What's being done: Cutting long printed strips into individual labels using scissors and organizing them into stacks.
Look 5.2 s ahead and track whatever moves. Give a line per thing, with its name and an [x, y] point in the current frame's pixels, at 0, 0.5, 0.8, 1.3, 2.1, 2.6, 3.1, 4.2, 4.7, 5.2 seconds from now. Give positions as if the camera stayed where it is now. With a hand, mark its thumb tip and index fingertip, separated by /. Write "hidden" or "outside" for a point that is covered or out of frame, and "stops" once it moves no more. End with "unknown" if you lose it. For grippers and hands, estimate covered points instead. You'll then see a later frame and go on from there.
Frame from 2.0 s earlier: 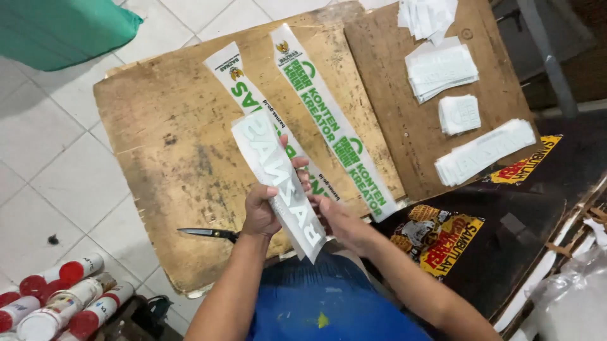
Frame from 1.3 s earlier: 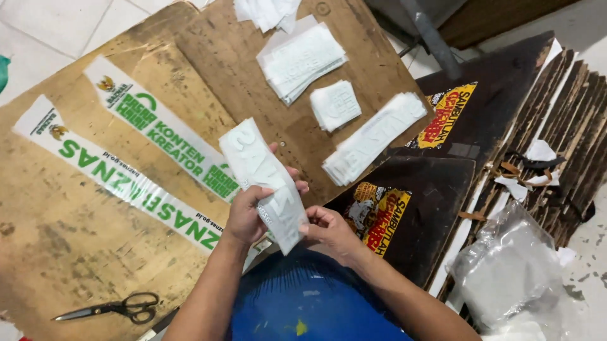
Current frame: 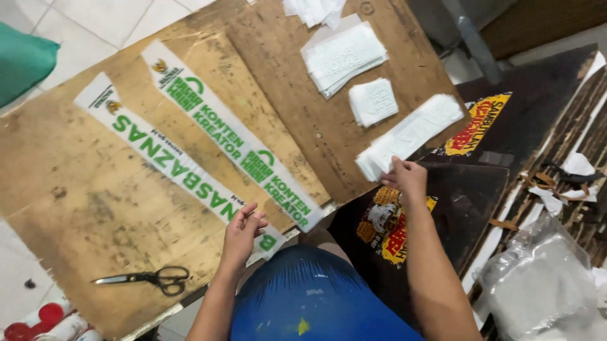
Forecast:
bundle of long white labels: [414, 133] [399, 137] stops
Pasar Halal Konten Kreator printed strip: [232, 137] [232, 137] [232, 137] [232, 137] [232, 137] [224, 132] [218, 154] [161, 111] [185, 179] outside
left hand: [259, 214]/[257, 206] [151, 281]/[151, 269] [122, 292]/[121, 279] [158, 252]/[160, 240] [193, 132]/[191, 125] [169, 67]/[150, 48] [187, 104]/[143, 53] [112, 275]/[118, 268] [80, 295]/[79, 297] outside
right hand: [394, 157]/[397, 163] [284, 218]/[300, 198] [287, 206]/[310, 192] [287, 199]/[295, 187] [290, 203]/[303, 186] [291, 204]/[298, 184] [234, 138]/[253, 111] unknown

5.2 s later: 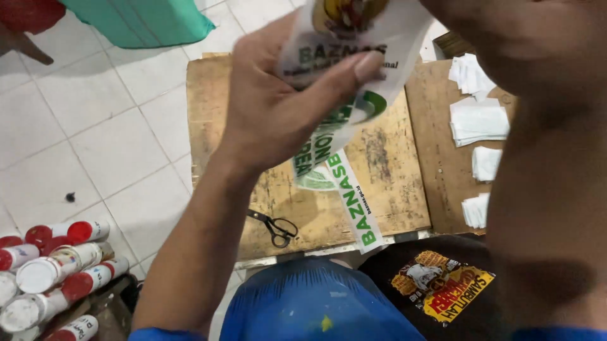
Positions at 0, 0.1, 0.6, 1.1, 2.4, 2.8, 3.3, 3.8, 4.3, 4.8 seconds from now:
Pasar Halal Konten Kreator printed strip: [337, 104] [314, 103] [210, 169] [301, 178] [306, 179] [307, 179] [306, 180] [304, 181] [304, 180] [306, 175]
black scissors: [269, 224] [269, 224] [269, 224] [269, 224] [269, 224] [269, 224] [269, 224] [264, 220] [271, 226] [332, 243]
left hand: [368, 82]/[357, 40] [318, 35]/[316, 24] [121, 119]/[106, 138] [205, 176]/[195, 182] [203, 179]/[196, 180] [205, 177]/[201, 178] [205, 177]/[201, 178] [206, 175]/[201, 175] [209, 172]/[189, 166] [336, 177]/[337, 162]
right hand: [364, 75]/outside [406, 126]/[329, 32] [341, 217]/[335, 212] [396, 178]/[402, 177] [405, 183]/[405, 182] [407, 186]/[408, 184] [408, 186]/[408, 184] [289, 240]/[288, 231] [290, 239]/[290, 235] [350, 259]/[343, 252]

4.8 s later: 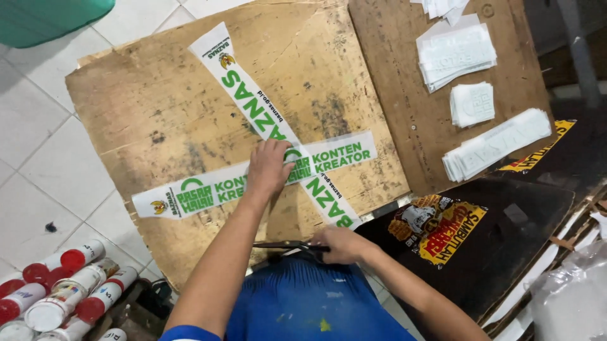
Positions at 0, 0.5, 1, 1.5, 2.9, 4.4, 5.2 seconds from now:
Pasar Halal Konten Kreator printed strip: [254, 177] [260, 175] [265, 174] [265, 183] [295, 181] [302, 171] [302, 136]
black scissors: [299, 246] [357, 210] [344, 220] [339, 221] [331, 207] [379, 138] [347, 158]
left hand: [291, 167]/[289, 149] [299, 164]/[294, 150] [306, 161]/[301, 155] [299, 164]/[297, 163] [307, 168]/[306, 168] [309, 161]/[302, 164] [308, 121]/[304, 125]
right hand: [322, 258]/[315, 249] [350, 234]/[355, 233] [342, 245]/[347, 244] [343, 235]/[343, 250] [329, 219]/[341, 229] [362, 160]/[371, 164] [354, 166]/[354, 177]

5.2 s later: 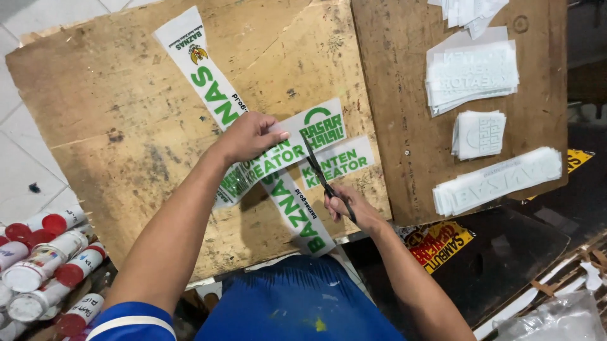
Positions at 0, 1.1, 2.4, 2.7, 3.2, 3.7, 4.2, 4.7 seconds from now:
Pasar Halal Konten Kreator printed strip: [275, 154] [270, 152] [265, 192] [229, 238] [212, 270] [228, 270] [225, 264] [223, 263]
black scissors: [324, 182] [324, 171] [360, 126] [337, 184] [328, 213] [352, 190] [340, 184] [345, 177]
left hand: [282, 140]/[280, 142] [284, 135]/[281, 138] [238, 186]/[233, 192] [198, 234]/[198, 236] [177, 275]/[181, 268] [183, 278]/[189, 278] [184, 270]/[186, 271] [174, 284]/[172, 286]
right hand: [326, 199]/[327, 206] [322, 191]/[336, 199] [318, 169]/[337, 160] [291, 223]/[311, 214] [287, 248]/[308, 239] [306, 234]/[327, 221] [300, 230]/[322, 213] [306, 220]/[328, 208]

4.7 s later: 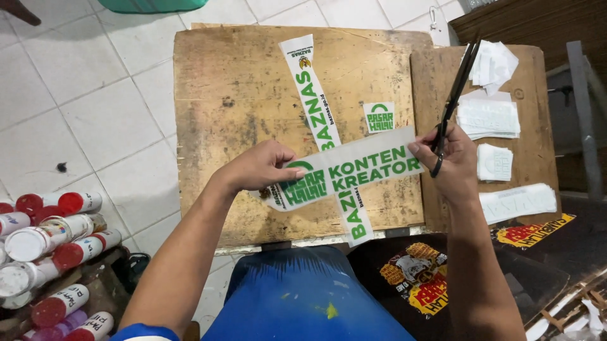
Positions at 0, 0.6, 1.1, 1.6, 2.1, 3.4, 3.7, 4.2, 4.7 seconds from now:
Pasar Halal Konten Kreator printed strip: [340, 170] [344, 169] [343, 171] [342, 172] [340, 173] [343, 174] [323, 165] [410, 160] [372, 165]
black scissors: [451, 106] [453, 107] [455, 108] [452, 107] [454, 106] [465, 116] [435, 193] [414, 239] [395, 226]
left hand: [301, 179]/[293, 185] [302, 175]/[299, 181] [301, 173]/[299, 178] [301, 172]/[299, 178] [298, 172]/[298, 177] [323, 162]/[319, 171] [320, 155]/[317, 160] [401, 147]/[386, 153] [367, 156]/[357, 159]
right hand: [410, 144]/[427, 136] [414, 142]/[431, 134] [416, 143]/[433, 136] [415, 143]/[432, 136] [417, 144]/[434, 136] [423, 148]/[441, 143] [417, 213]/[420, 211] [412, 251]/[398, 257] [395, 238]/[386, 247]

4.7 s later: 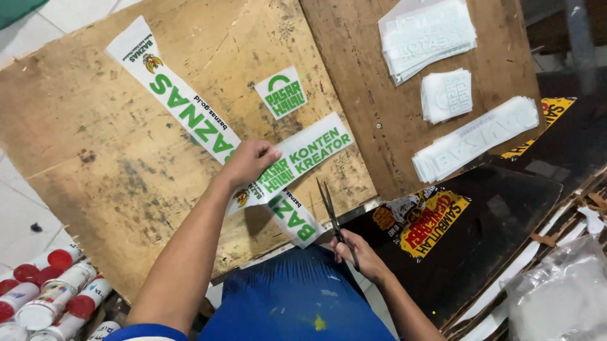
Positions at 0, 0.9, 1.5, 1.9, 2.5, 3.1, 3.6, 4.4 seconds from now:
Pasar Halal Konten Kreator printed strip: [289, 164] [287, 171] [288, 173] [285, 171] [261, 184] [256, 211] [219, 253] [168, 297]
black scissors: [336, 225] [308, 205] [309, 204] [308, 202] [299, 188] [309, 173] [271, 192] [229, 230]
left hand: [281, 154]/[266, 167] [275, 164]/[274, 169] [276, 163]/[278, 166] [277, 163]/[277, 167] [279, 164]/[277, 168] [272, 184]/[268, 190] [193, 255]/[195, 257] [123, 311]/[130, 313]
right hand: [335, 245]/[332, 250] [312, 219]/[311, 232] [307, 220]/[316, 232] [305, 221]/[320, 231] [297, 207]/[313, 219] [289, 199]/[302, 203] [255, 237]/[269, 224] [214, 271]/[229, 259]

